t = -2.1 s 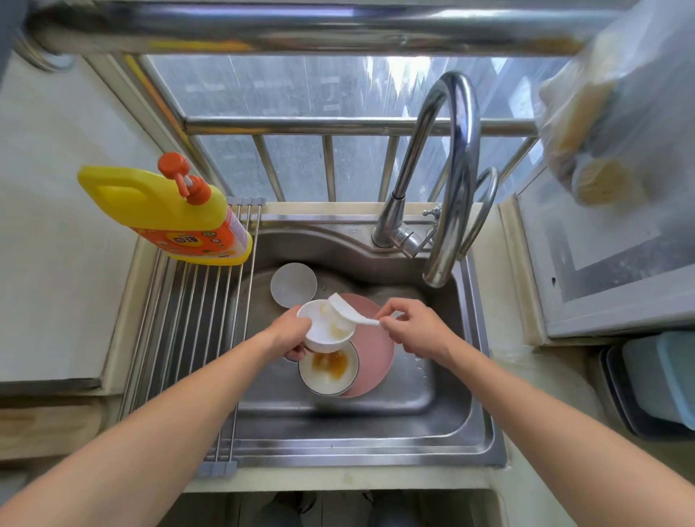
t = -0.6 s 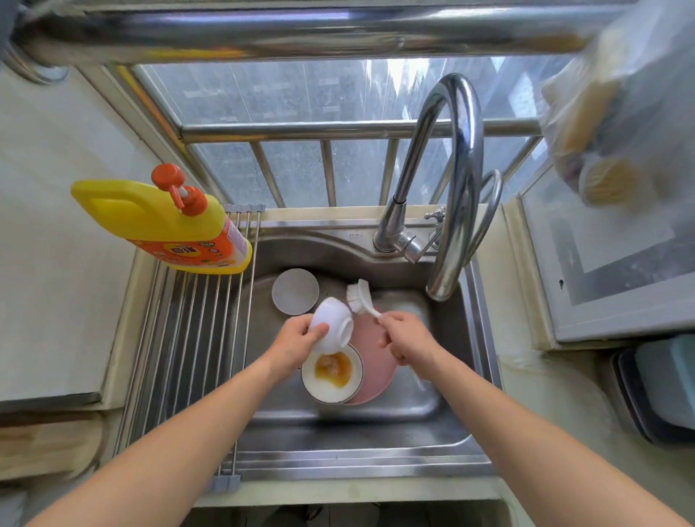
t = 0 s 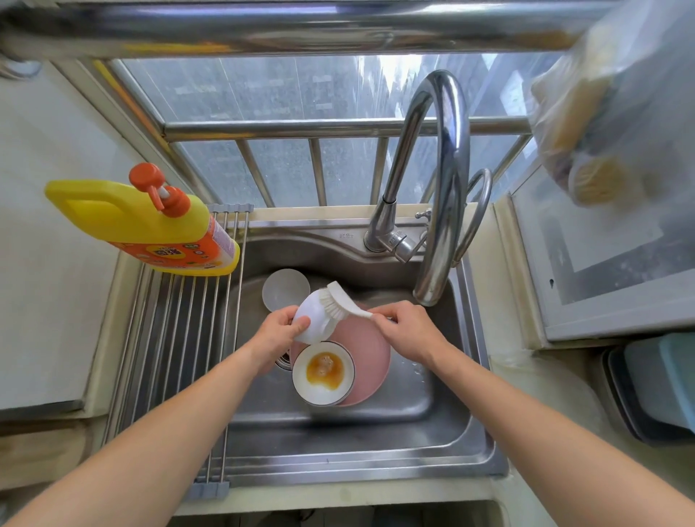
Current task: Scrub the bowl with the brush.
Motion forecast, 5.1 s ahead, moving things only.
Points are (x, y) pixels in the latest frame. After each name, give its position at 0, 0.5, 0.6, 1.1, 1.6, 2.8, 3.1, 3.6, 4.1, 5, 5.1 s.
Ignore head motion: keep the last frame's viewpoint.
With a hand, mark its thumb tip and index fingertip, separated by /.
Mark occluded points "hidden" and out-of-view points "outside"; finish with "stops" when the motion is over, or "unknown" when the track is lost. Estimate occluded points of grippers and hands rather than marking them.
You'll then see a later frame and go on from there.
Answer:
white dish brush: (356, 309) (344, 308) (349, 308) (349, 328) (351, 339) (357, 342) (355, 345) (328, 368) (330, 373) (353, 344) (356, 341)
small plain white bowl: (316, 316) (318, 327) (315, 326) (314, 354) (322, 370) (322, 368) (321, 369) (324, 373) (325, 372) (318, 365) (318, 361)
left hand: (307, 320)/(314, 321) (309, 323)/(316, 325) (305, 326)/(313, 327) (306, 342)/(314, 346) (311, 353)/(318, 356) (342, 403)/(334, 388) (319, 401)/(326, 399) (319, 402)/(322, 400) (314, 401)/(324, 397) (307, 351)/(307, 353) (307, 348)/(307, 350)
right hand: (378, 315)/(363, 321) (365, 312)/(361, 319) (370, 313)/(364, 320) (369, 339)/(369, 354) (372, 348)/(385, 361) (374, 349)/(368, 357) (373, 355)/(379, 367) (341, 384)/(339, 383) (342, 396)/(338, 392) (362, 348)/(383, 366) (364, 345)/(386, 362)

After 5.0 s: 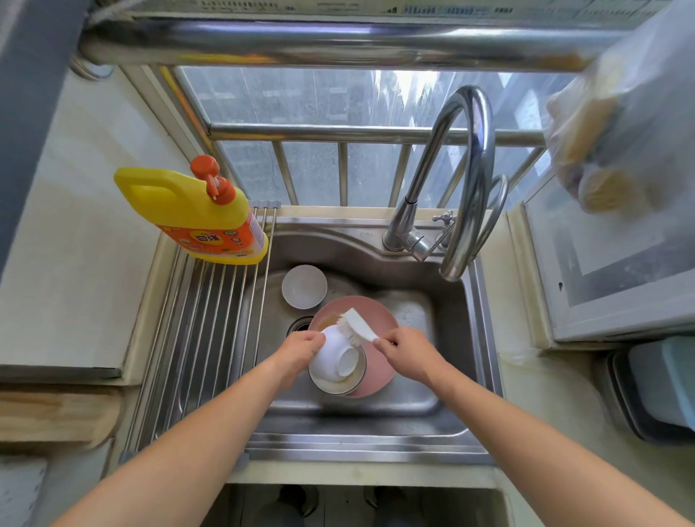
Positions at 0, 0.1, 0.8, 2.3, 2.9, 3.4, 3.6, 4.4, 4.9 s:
white dish brush: (369, 335) (372, 332) (363, 310) (362, 300) (361, 301) (353, 316) (367, 317) (369, 306) (360, 294)
small plain white bowl: (335, 354) (335, 350) (328, 307) (336, 307) (332, 310) (328, 294) (321, 293) (328, 306) (328, 302)
left hand: (325, 340)/(324, 343) (325, 337)/(325, 340) (313, 305)/(315, 308) (321, 301)/(326, 302) (323, 304)/(333, 305) (309, 292)/(310, 295) (301, 291)/(305, 296) (306, 296)/(314, 300) (314, 300)/(317, 300)
right hand: (377, 340)/(397, 356) (379, 337)/(400, 353) (371, 316)/(377, 339) (374, 304)/(379, 311) (372, 304)/(383, 317) (361, 322)/(376, 331) (375, 323)/(388, 335) (376, 308)/(385, 321) (371, 297)/(376, 312)

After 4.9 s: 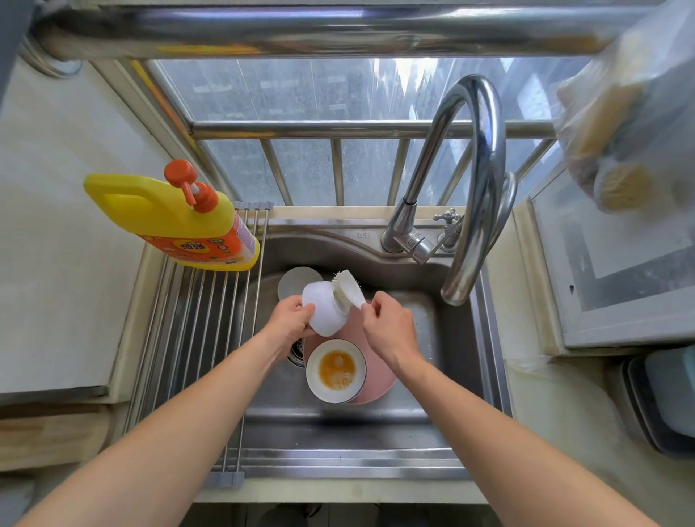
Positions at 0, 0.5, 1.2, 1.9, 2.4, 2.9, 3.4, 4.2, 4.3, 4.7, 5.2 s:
white dish brush: (357, 300) (349, 301) (351, 309) (365, 327) (361, 351) (353, 348) (355, 359) (351, 340) (350, 342) (348, 342) (358, 334)
small plain white bowl: (325, 308) (322, 318) (297, 289) stops
dark-rimmed white bowl with orange residue: (336, 371) (336, 371) (336, 371) (338, 369) (335, 371) (339, 358) (338, 357) (340, 322) (340, 325) stops
left hand: (311, 306)/(314, 305) (308, 320)/(314, 319) (286, 312)/(293, 314) (320, 350)/(316, 337) (310, 360)/(314, 351) (316, 353)/(313, 347) (310, 362)/(318, 354) (341, 308)/(335, 296) (340, 313)/(336, 300) (334, 312)/(328, 300) (339, 319)/(336, 301)
right hand: (370, 303)/(375, 319) (361, 301)/(370, 314) (362, 311)/(369, 320) (376, 335)/(381, 342) (381, 354)/(384, 362) (371, 351)/(372, 357) (372, 360)/(368, 362) (371, 342)/(363, 346) (373, 343)/(362, 348) (370, 344)/(365, 349) (377, 333)/(372, 337)

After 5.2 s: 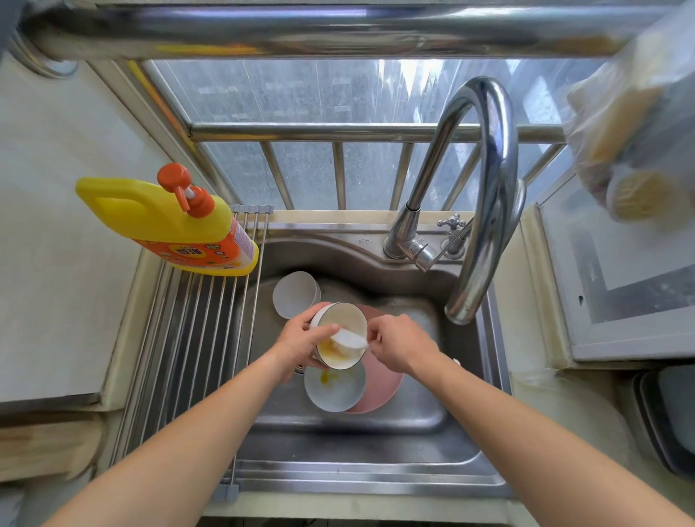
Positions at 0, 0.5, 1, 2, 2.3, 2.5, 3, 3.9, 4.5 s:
white dish brush: (358, 342) (357, 348) (354, 355) (350, 360) (359, 351) (346, 349) (343, 360) (358, 351) (346, 365)
dark-rimmed white bowl with orange residue: (339, 336) (342, 337) (341, 330) (338, 343) (339, 351) (341, 341) (338, 340) (332, 347) (327, 342)
left hand: (339, 326)/(336, 307) (347, 323)/(342, 307) (356, 317)/(345, 297) (347, 320)/(343, 311) (343, 320)/(349, 323) (337, 310)/(341, 320) (333, 311)/(339, 315) (331, 319)/(330, 315) (327, 316)/(324, 308)
right hand: (378, 341)/(373, 346) (379, 345)/(373, 351) (375, 353)/(367, 360) (372, 359)/(361, 364) (381, 351)/(374, 353) (363, 351)/(356, 355) (361, 363)/(358, 367) (365, 368)/(357, 340) (364, 365)/(358, 371)

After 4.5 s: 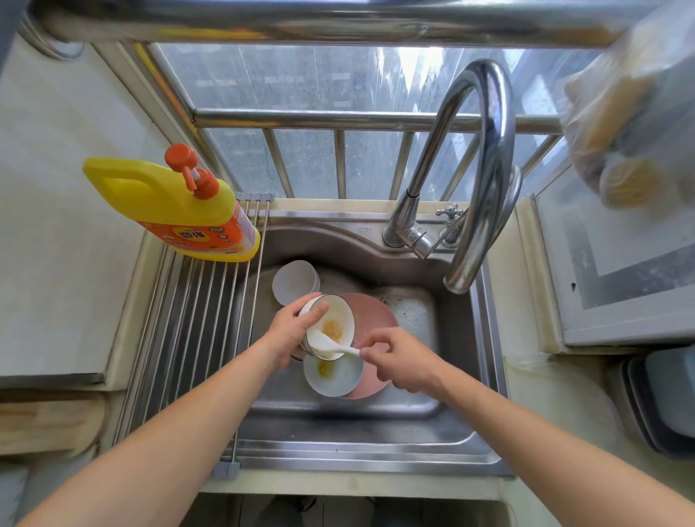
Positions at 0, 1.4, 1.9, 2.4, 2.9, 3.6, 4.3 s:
white dish brush: (345, 349) (355, 324) (356, 345) (356, 355) (361, 324) (378, 319) (373, 304)
dark-rimmed white bowl with orange residue: (327, 326) (335, 325) (334, 330) (335, 331) (338, 337) (329, 330) (352, 327)
left hand: (327, 303)/(324, 295) (326, 300)/(329, 299) (336, 303)/(334, 296) (345, 305)/(339, 299) (348, 308)/(347, 306) (324, 299)/(330, 316) (342, 339)/(331, 317)
right hand: (363, 348)/(357, 354) (376, 323)/(365, 327) (381, 336)/(371, 342) (378, 351)/(370, 360) (410, 345)/(384, 332) (395, 337)/(419, 350) (372, 348)/(370, 342)

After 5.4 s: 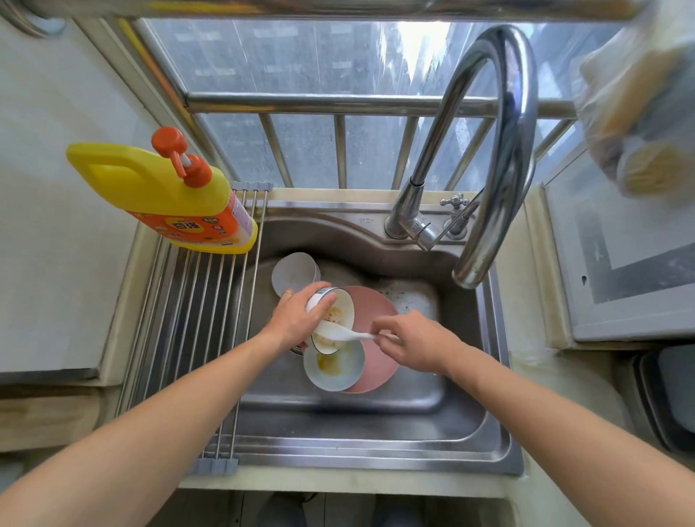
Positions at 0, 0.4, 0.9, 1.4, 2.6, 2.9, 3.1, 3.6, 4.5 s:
white dish brush: (357, 336) (359, 332) (357, 338) (361, 326) (364, 337) (353, 347) (363, 320) (348, 340) (365, 323)
dark-rimmed white bowl with orange residue: (330, 319) (332, 325) (331, 322) (332, 329) (337, 321) (333, 328) (333, 329) (330, 316) (333, 304)
left hand: (332, 293)/(330, 284) (335, 294)/(336, 292) (336, 292)/(335, 291) (339, 298)/(341, 298) (345, 297)/(342, 291) (326, 315)/(341, 300) (325, 321)/(340, 301) (322, 309)/(329, 286) (318, 301)/(326, 280)
right hand: (379, 335)/(376, 339) (377, 331)/(380, 338) (375, 341)/(377, 346) (382, 327)/(382, 327) (384, 340)/(386, 344) (383, 350)/(381, 355) (389, 328)/(376, 316) (378, 345)/(368, 341) (379, 335)/(395, 345)

